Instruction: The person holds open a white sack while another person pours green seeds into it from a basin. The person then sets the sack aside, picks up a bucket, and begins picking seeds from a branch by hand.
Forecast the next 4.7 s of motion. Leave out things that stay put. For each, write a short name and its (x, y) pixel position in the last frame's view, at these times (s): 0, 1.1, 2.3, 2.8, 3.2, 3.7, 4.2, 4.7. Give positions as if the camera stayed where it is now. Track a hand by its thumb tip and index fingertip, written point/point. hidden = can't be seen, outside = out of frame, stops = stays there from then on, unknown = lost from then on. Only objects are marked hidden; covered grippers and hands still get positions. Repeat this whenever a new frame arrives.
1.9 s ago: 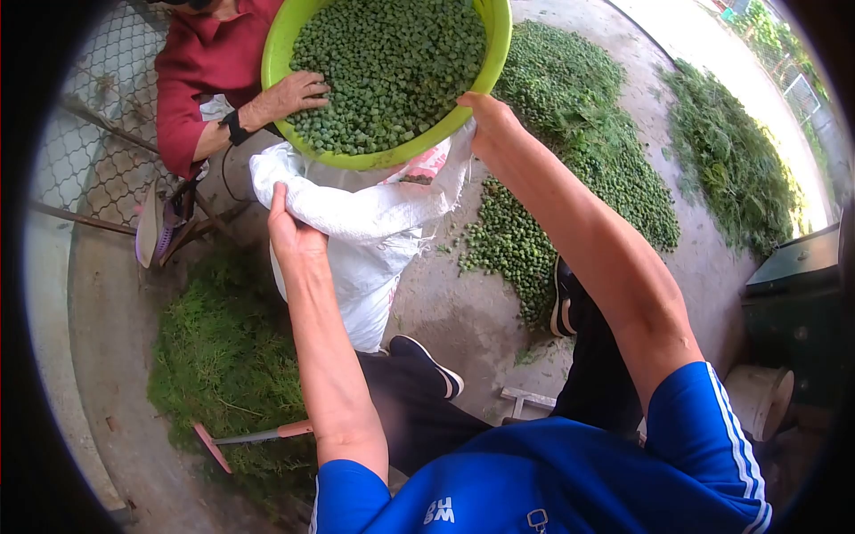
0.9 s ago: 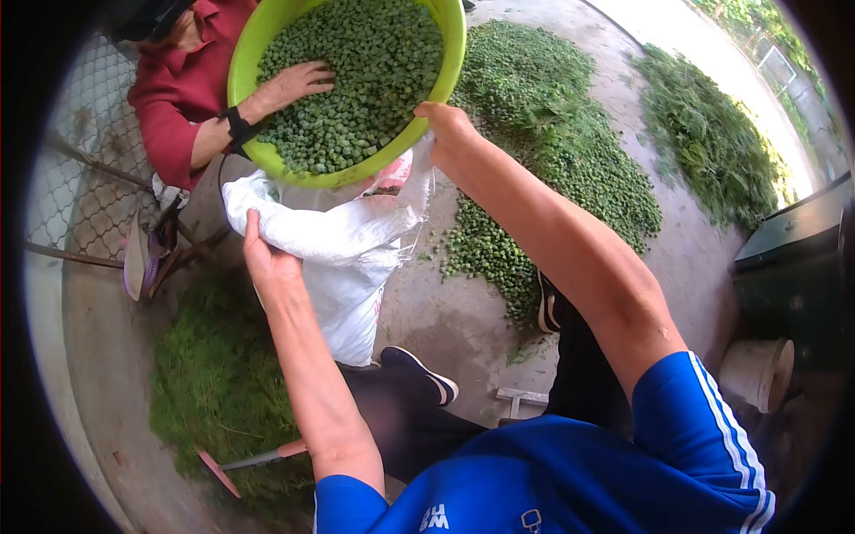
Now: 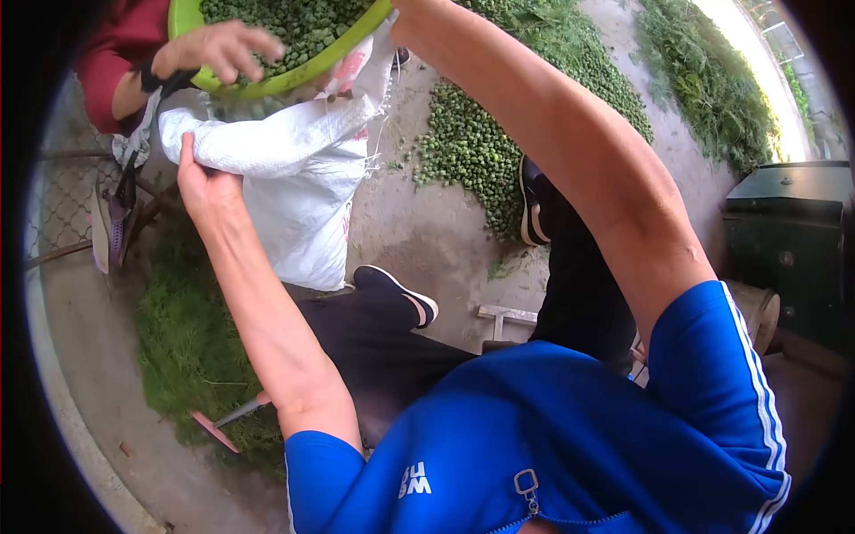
lime green plastic basin: (281, 27) outside stops
right hand: outside outside/(381, 1) outside/(387, 1) outside stops

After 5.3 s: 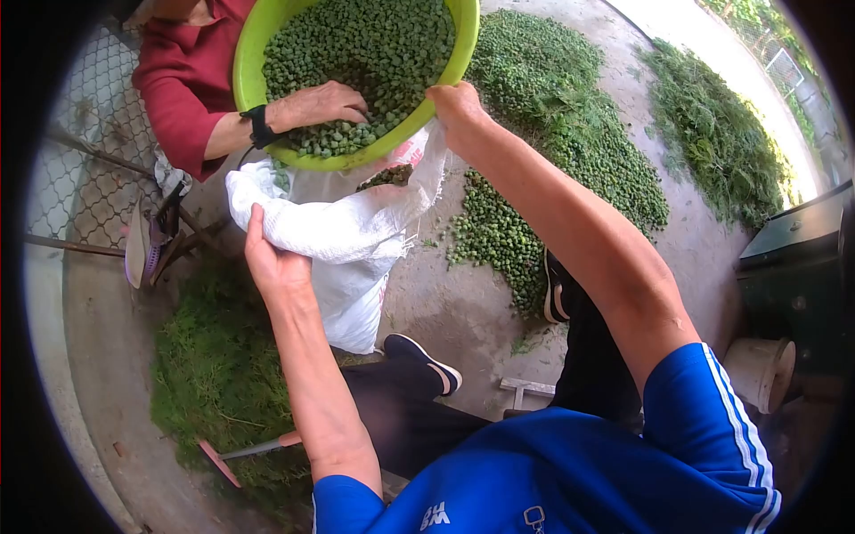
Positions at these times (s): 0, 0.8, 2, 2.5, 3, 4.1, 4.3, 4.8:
white woven sack: (342, 247) (340, 248) (340, 248) (341, 250) (342, 249) (339, 248) (338, 232) (334, 232)
lime green plastic basin: (357, 61) (357, 65) (357, 62) (356, 63) (354, 63) (326, 51) (326, 51) (331, 47)
left hand: (254, 204)/(267, 190) (255, 206)/(268, 192) (257, 206)/(269, 194) (258, 206)/(270, 196) (258, 208)/(270, 196) (256, 214)/(267, 200) (254, 215)/(267, 201) (236, 209)/(249, 188)
right hand: (428, 90)/(433, 91) (429, 89)/(435, 91) (429, 89)/(433, 90) (429, 90)/(433, 90) (423, 92)/(428, 89) (408, 113)/(401, 87) (425, 99)/(419, 81) (433, 72)/(431, 77)

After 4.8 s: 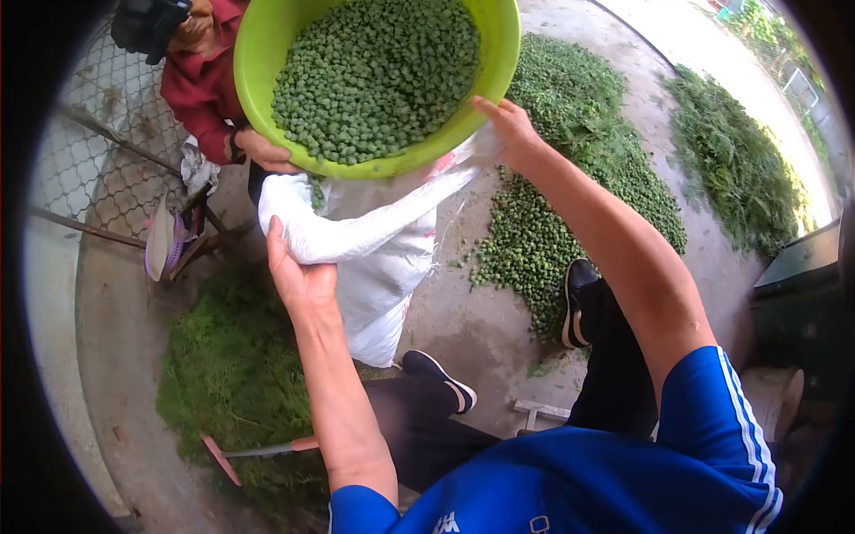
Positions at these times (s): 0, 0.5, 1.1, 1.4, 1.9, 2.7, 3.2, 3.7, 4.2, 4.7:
lime green plastic basin: (377, 67) (376, 77) (388, 88) (389, 90) (387, 92) (383, 102) (374, 103) (375, 104) (381, 99) (392, 101)
left hand: (276, 217)/(289, 197) (267, 208)/(274, 185) (272, 201)/(278, 179) (274, 201)/(280, 180) (279, 201)/(284, 182) (274, 198)/(274, 183) (336, 190)/(302, 155) (294, 208)/(299, 198) (268, 208)/(274, 196) (270, 203)/(280, 192)
right hand: (473, 100)/(470, 104) (475, 104)/(474, 107) (492, 113)/(491, 115) (494, 111)/(492, 113) (495, 119)/(495, 119) (485, 128)/(484, 126) (446, 127)/(447, 125) (442, 133)/(443, 135) (456, 133)/(453, 132) (464, 143)/(463, 141)

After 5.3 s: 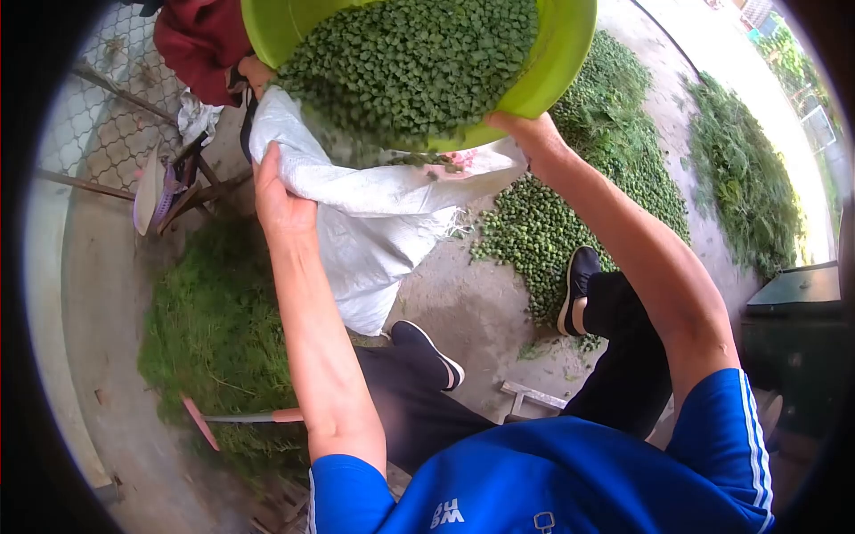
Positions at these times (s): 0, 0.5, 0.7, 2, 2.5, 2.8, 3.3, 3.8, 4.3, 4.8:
white woven sack: (374, 214) (378, 210) (382, 213) (387, 212) (394, 205) (391, 206) (397, 203) (394, 214) (394, 216) (393, 207)
lime green plastic basin: (419, 53) (415, 51) (413, 55) (408, 40) (423, 38) stops
left hand: (273, 145)/(277, 134) (281, 137)/(293, 128) (285, 137)/(299, 126) (305, 135)/(314, 123) (303, 142)/(312, 128) stops
right hand: (487, 120)/(489, 115) (485, 136)/(490, 130) (484, 140)/(495, 131) (495, 132)/(489, 112) (525, 107)/(515, 97) (524, 111)/(511, 98) (520, 100)/(510, 96) (528, 93)/(521, 88) stops

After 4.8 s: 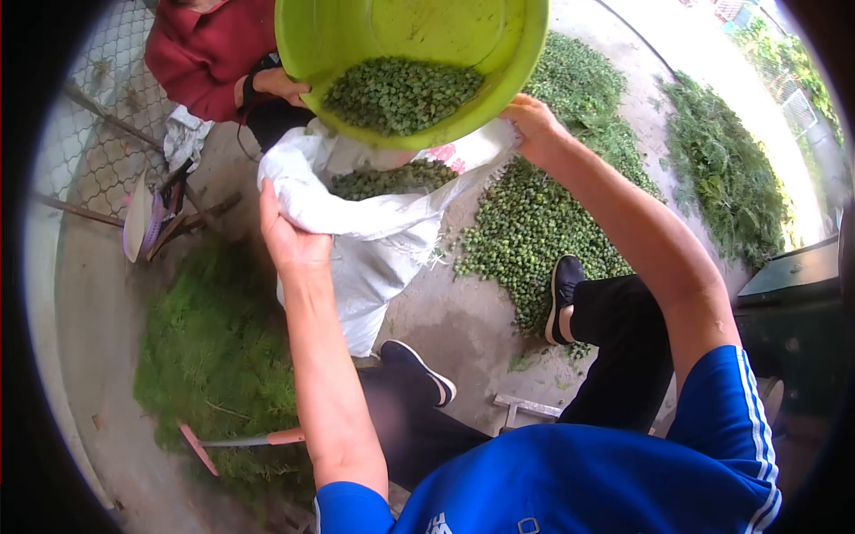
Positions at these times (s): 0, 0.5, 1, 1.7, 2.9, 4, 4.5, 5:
white woven sack: (371, 230) (374, 215) (300, 273) (223, 335) (198, 363) (193, 363) (219, 390) (247, 341)
left hand: (266, 179)/(282, 161) (261, 178)/(277, 158) (179, 264)/(185, 238) (148, 419)/(146, 393) (169, 404)/(173, 394) (183, 421)/(187, 403) (232, 476)/(232, 464) (185, 333)/(199, 327)
right hand: (494, 107)/(491, 100) (486, 138)/(487, 142) (370, 173)/(367, 176) (150, 220)/(153, 229) (183, 332)/(191, 323) (294, 354)/(273, 312) (269, 373)/(249, 339) (368, 356)/(361, 347)

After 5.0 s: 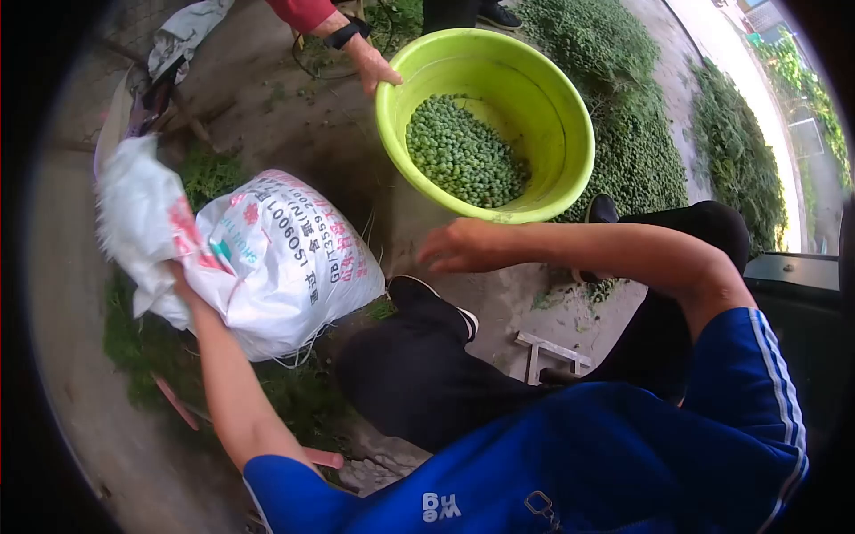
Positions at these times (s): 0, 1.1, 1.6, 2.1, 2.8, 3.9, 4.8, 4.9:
white woven sack: (261, 260) (405, 260) (405, 260) (405, 260) (405, 260) hidden hidden hidden
dirty white bucket: hidden (760, 401) (760, 401) (760, 401) (760, 401) (744, 387) (783, 348) (790, 339)

